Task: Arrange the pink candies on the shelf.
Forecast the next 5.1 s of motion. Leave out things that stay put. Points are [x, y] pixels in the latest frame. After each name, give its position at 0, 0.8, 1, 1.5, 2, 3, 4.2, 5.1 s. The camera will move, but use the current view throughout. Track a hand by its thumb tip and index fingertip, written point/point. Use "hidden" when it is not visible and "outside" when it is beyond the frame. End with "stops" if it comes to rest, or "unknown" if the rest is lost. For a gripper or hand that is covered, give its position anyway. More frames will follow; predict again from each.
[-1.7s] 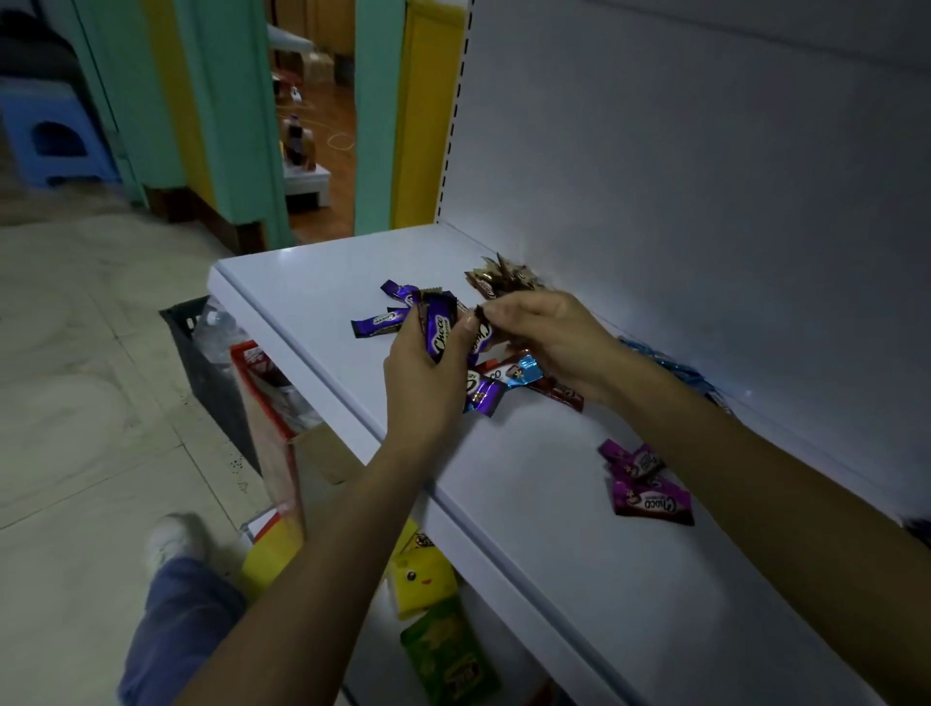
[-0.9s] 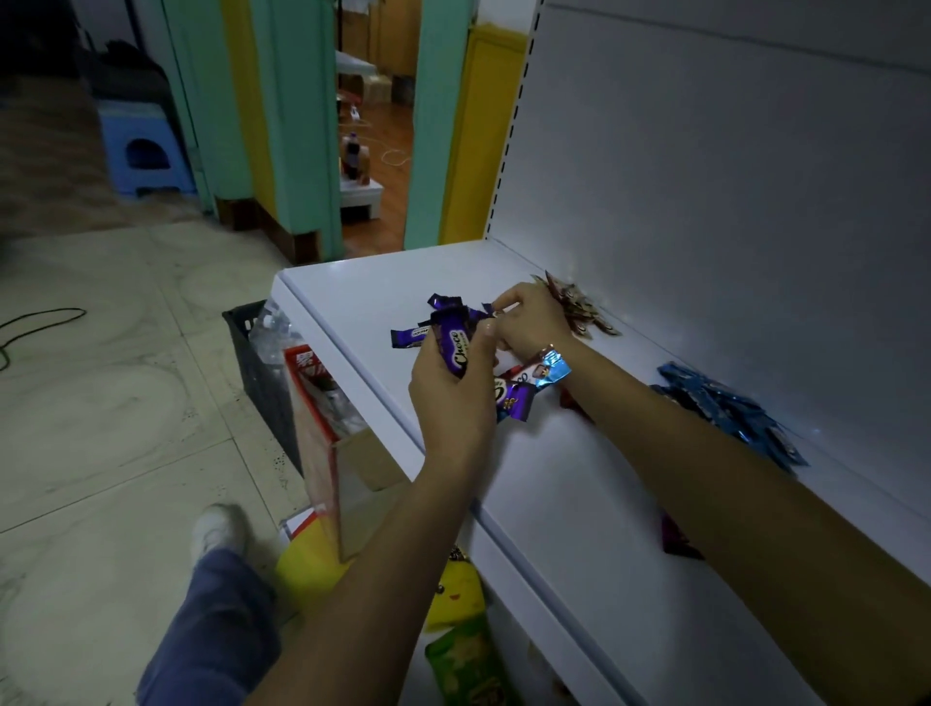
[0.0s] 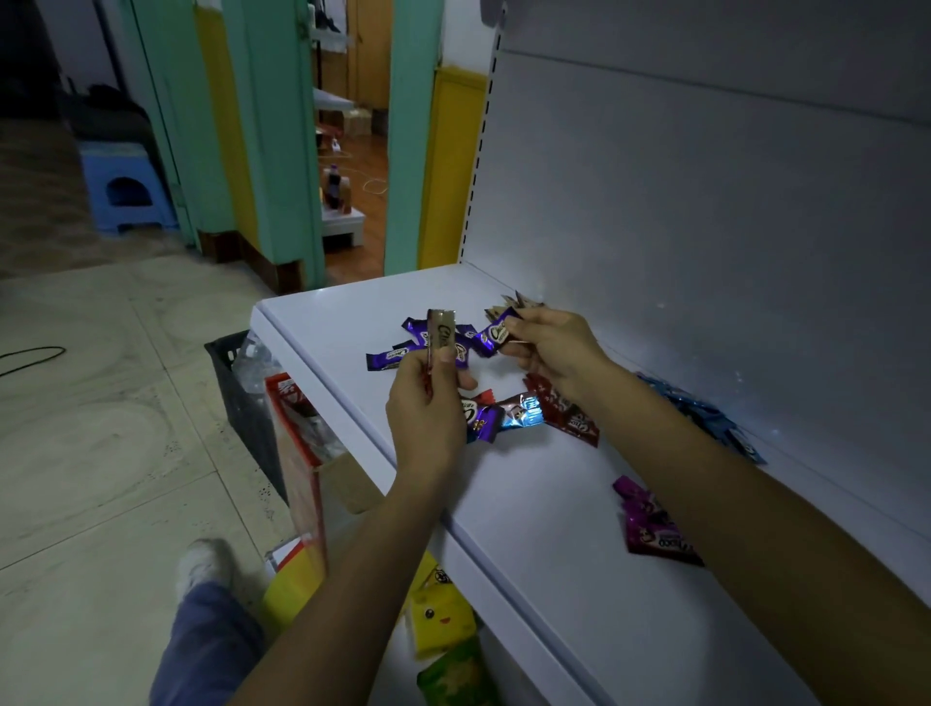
small bunch of assorted candies: [465, 399] [476, 412] [481, 416] [481, 411] [468, 401] [581, 404] [406, 390] [445, 369]
purple candy: [496, 333] [479, 339] [475, 340] [475, 340] [475, 340] [475, 340] hidden hidden
gold candy: [441, 333] [472, 329] [542, 308] [534, 315] hidden hidden hidden hidden
blue candy: [519, 412] [527, 435] [527, 440] [526, 434] [521, 415] [730, 400] hidden hidden
purple candy: [480, 419] [489, 430] [490, 431] [490, 427] [480, 415] [588, 394] [496, 324] hidden
left hand: [439, 346]/[460, 361] [466, 351]/[473, 350] [468, 351]/[471, 347] [467, 346]/[473, 349] [443, 343]/[457, 352] [609, 371]/[589, 355] [398, 343]/[409, 354] [450, 345]/[456, 327]
right hand: [506, 325]/[505, 317] [480, 332]/[476, 332] [549, 314]/[547, 304] [546, 323]/[535, 315] [484, 423]/[481, 387] [736, 410]/[726, 396] [508, 323]/[499, 326] [451, 369]/[455, 347]

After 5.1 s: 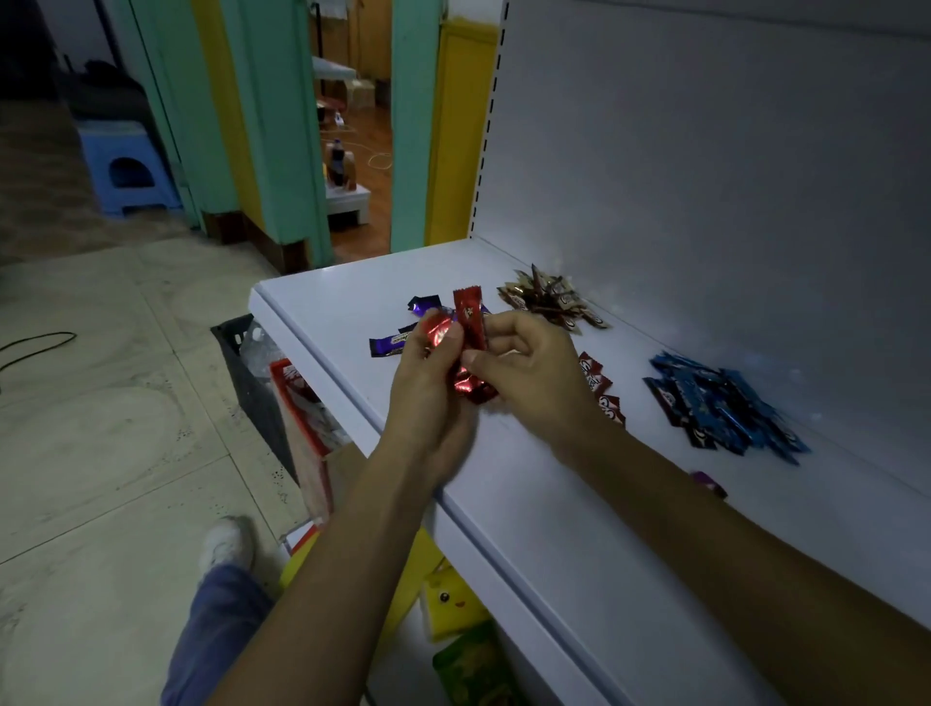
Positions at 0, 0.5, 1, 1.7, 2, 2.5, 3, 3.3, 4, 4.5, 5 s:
red candy: [470, 317] [594, 363] [589, 346] hidden hidden hidden hidden hidden hidden hidden hidden
red candy: [454, 360] [527, 375] [521, 374] [548, 412] [559, 427] stops
left hand: [461, 328]/[467, 307] [532, 366]/[532, 352] [532, 370]/[533, 369] [595, 414]/[576, 358] [837, 478]/[835, 422] outside outside outside outside outside outside
right hand: [463, 354]/[467, 330] [608, 363]/[607, 361] [595, 345]/[588, 339] [666, 428]/[651, 408] [875, 516]/[848, 494] outside outside outside outside outside outside

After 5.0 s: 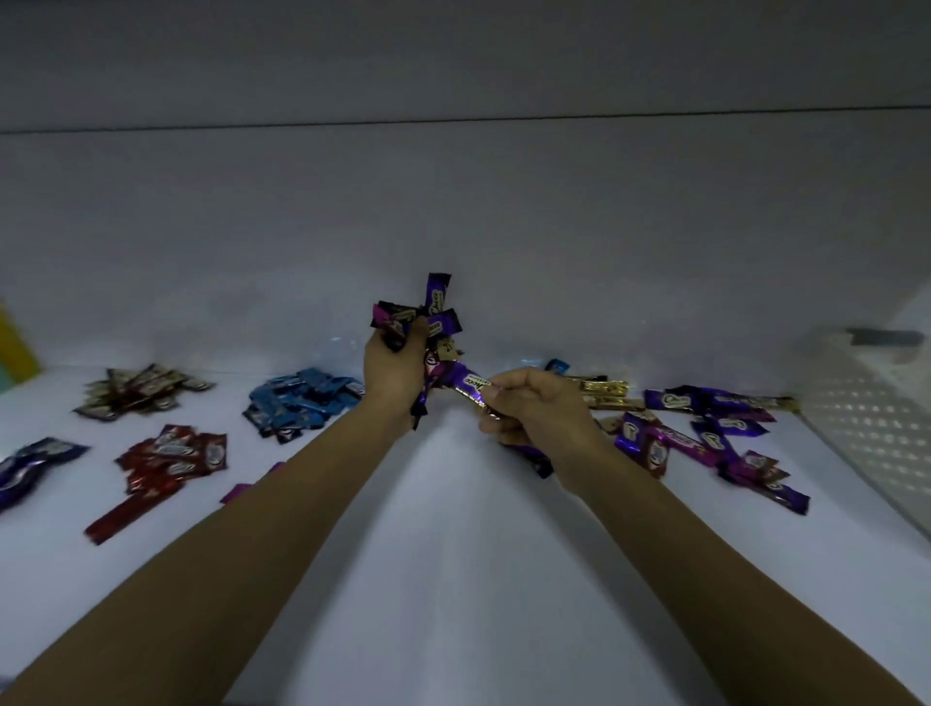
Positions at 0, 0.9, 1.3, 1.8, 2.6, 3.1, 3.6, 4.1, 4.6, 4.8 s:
large bunch of assorted candies: [422, 339] outside outside outside outside outside outside outside outside outside
purple candy: [468, 384] [4, 444] outside hidden hidden hidden hidden hidden hidden hidden
purple candy: [436, 294] outside outside [11, 385] hidden hidden hidden hidden hidden hidden
purple candy: [442, 323] outside outside outside outside outside outside [8, 456] hidden hidden
gold candy: [447, 349] outside outside outside outside outside outside outside [60, 413] [131, 376]
pink candy: [387, 317] outside outside outside outside outside outside outside outside outside
left hand: [423, 318]/[428, 326] outside outside outside outside outside outside outside outside outside
right hand: [484, 392]/[487, 388] [21, 437]/[18, 431] outside [14, 383]/[14, 384] outside outside outside outside/[3, 426] [64, 414]/[63, 401] [133, 380]/[137, 371]

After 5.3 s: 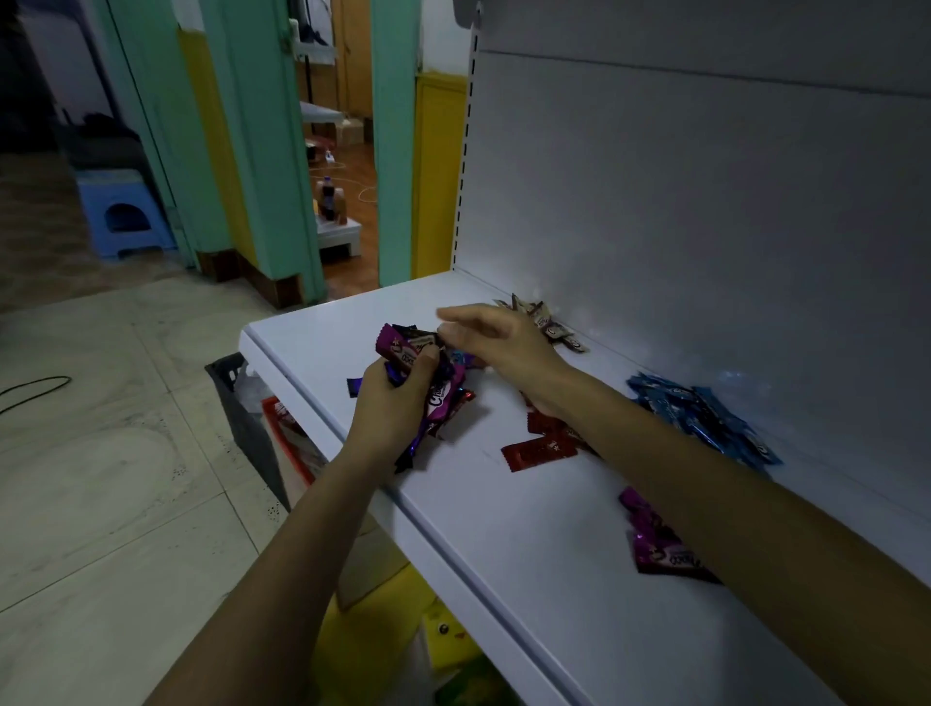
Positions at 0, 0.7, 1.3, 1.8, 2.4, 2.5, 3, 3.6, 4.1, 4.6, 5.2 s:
large bunch of assorted candies: [429, 378] [418, 379] [434, 390] [557, 457] [638, 532] [635, 536] [634, 532] [648, 556] [624, 519] stops
pink candy: [399, 345] [381, 351] [418, 327] [669, 455] hidden hidden hidden hidden hidden hidden hidden
pink candy: [442, 396] [437, 392] [451, 403] [560, 467] [642, 552] [654, 550] [699, 525] hidden hidden [664, 511] [664, 511]
blue candy: [444, 345] [440, 343] [513, 381] [587, 419] [682, 490] [678, 491] [667, 499] [705, 522] [677, 464] [694, 406] hidden
gold candy: hidden hidden hidden [560, 395] [648, 458] [644, 460] [634, 460] [679, 494] [645, 464] [629, 461] [644, 467]
red candy: hidden hidden hidden hidden hidden hidden [656, 577] [662, 615] [640, 587] [629, 579] [633, 577]
blue candy: hidden hidden hidden hidden hidden hidden hidden hidden [660, 541] [639, 532] [640, 532]
purple candy: hidden hidden [409, 375] [525, 434] [607, 517] [611, 517] [601, 510] [611, 528] [589, 506] [578, 500] [573, 503]
left hand: [433, 338]/[451, 353] [417, 344]/[432, 335] [450, 355]/[463, 353] [561, 411]/[581, 398] [650, 487]/[676, 470] [651, 492]/[677, 475] [642, 488]/[668, 475] [658, 509]/[690, 506] [641, 491]/[634, 461] [621, 474]/[627, 477] [615, 471]/[634, 466]
right hand: [445, 331]/[439, 320] [455, 345]/[452, 343] [421, 343]/[421, 338] [676, 454]/[674, 445] [660, 582]/[682, 582] [669, 579]/[690, 565] [731, 549]/[736, 536] [722, 521]/[707, 530] [676, 485]/[683, 476] [701, 393]/[692, 377] [658, 438]/[635, 446]

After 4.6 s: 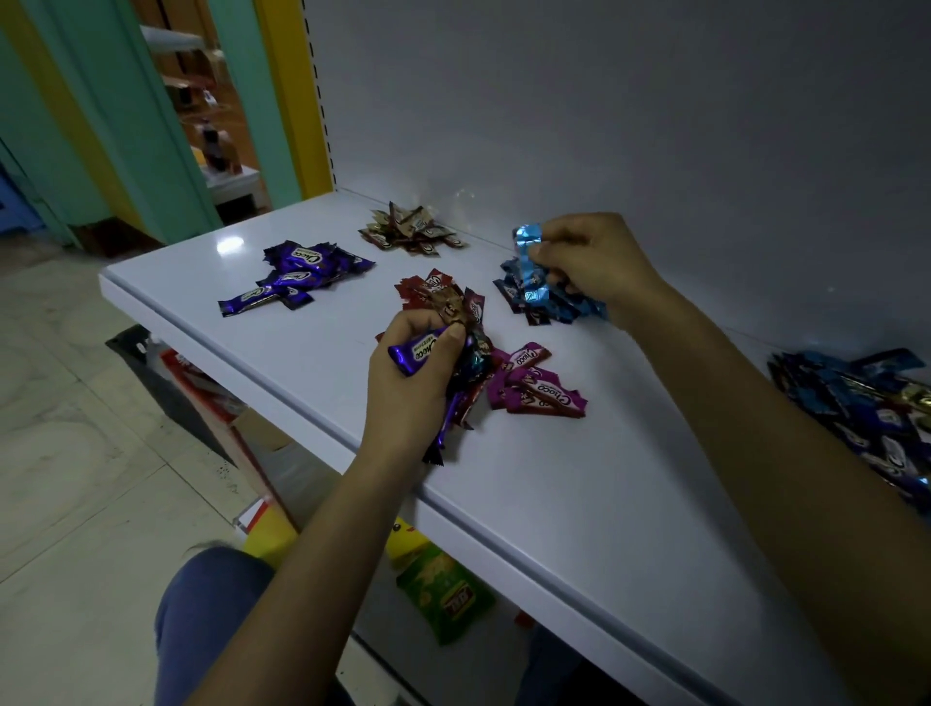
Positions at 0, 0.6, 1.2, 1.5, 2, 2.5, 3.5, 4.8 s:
large bunch of assorted candies: [451, 361] [455, 360] [365, 284] [352, 293] [354, 291] [343, 293] [354, 294] [329, 290]
gold candy: [457, 309] [470, 311] [475, 290] [458, 242] [408, 220] hidden hidden hidden
red candy: [468, 403] [471, 401] hidden hidden hidden [371, 311] [418, 273] hidden
blue candy: [473, 365] [473, 365] [387, 284] [374, 289] [377, 284] [377, 285] [377, 287] [359, 280]
purple candy: [419, 349] [414, 352] [342, 266] [328, 279] [331, 277] [311, 279] [331, 279] [300, 282]
left hand: [454, 321]/[455, 322] [449, 321]/[460, 311] [368, 244]/[375, 238] [348, 251]/[356, 245] [349, 252]/[358, 245] [328, 251]/[338, 242] [347, 250]/[354, 247] [310, 248]/[302, 236]
right hand: [533, 249]/[527, 238] [477, 283]/[470, 299] [485, 299]/[476, 289] [465, 247]/[466, 240] [422, 225]/[414, 231] [344, 260]/[345, 274] [412, 263]/[407, 253] [318, 252]/[315, 246]

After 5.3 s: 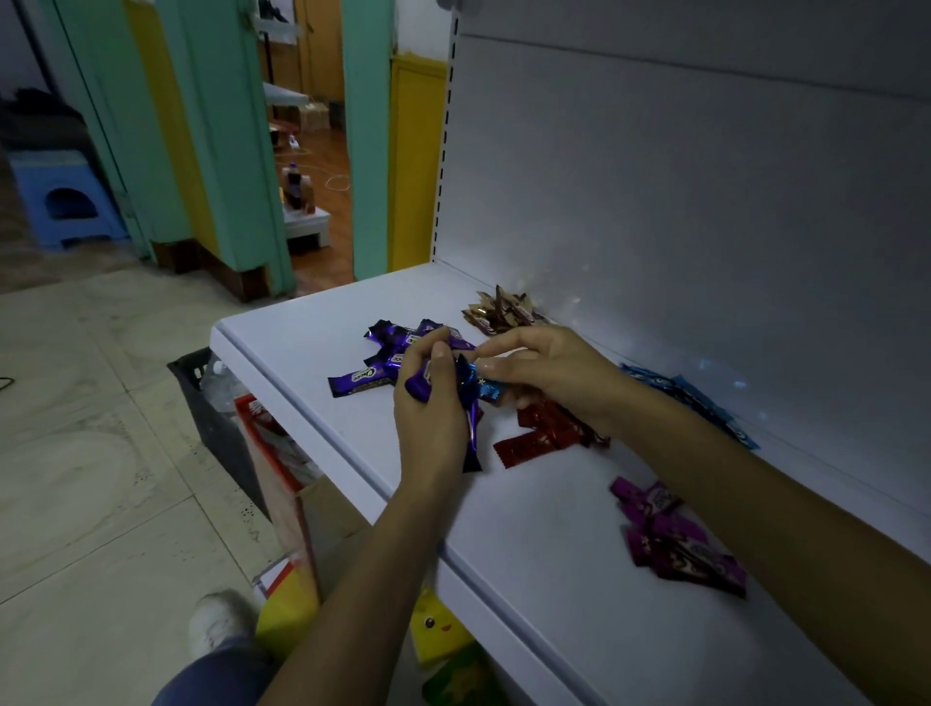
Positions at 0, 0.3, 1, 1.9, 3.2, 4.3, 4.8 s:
large bunch of assorted candies: [458, 392] [491, 411] [543, 438] [404, 410] [381, 406] [395, 402] [407, 396]
blue candy: [484, 383] [523, 378] [645, 389] hidden hidden hidden hidden
purple candy: [425, 381] [473, 389] hidden [451, 331] hidden hidden hidden
purple candy: hidden hidden hidden hidden [416, 403] [443, 335] [442, 341]
left hand: [439, 342]/[454, 327] [498, 359]/[493, 325] [566, 409]/[556, 355] [371, 361]/[402, 344] [340, 367]/[396, 346] [393, 365]/[417, 359] [414, 361]/[438, 358]
right hand: [476, 362]/[473, 359] [535, 382]/[529, 366] [652, 391]/[648, 392] [450, 325]/[452, 331] [405, 416]/[419, 392] [446, 330]/[452, 333] [428, 397]/[421, 379]

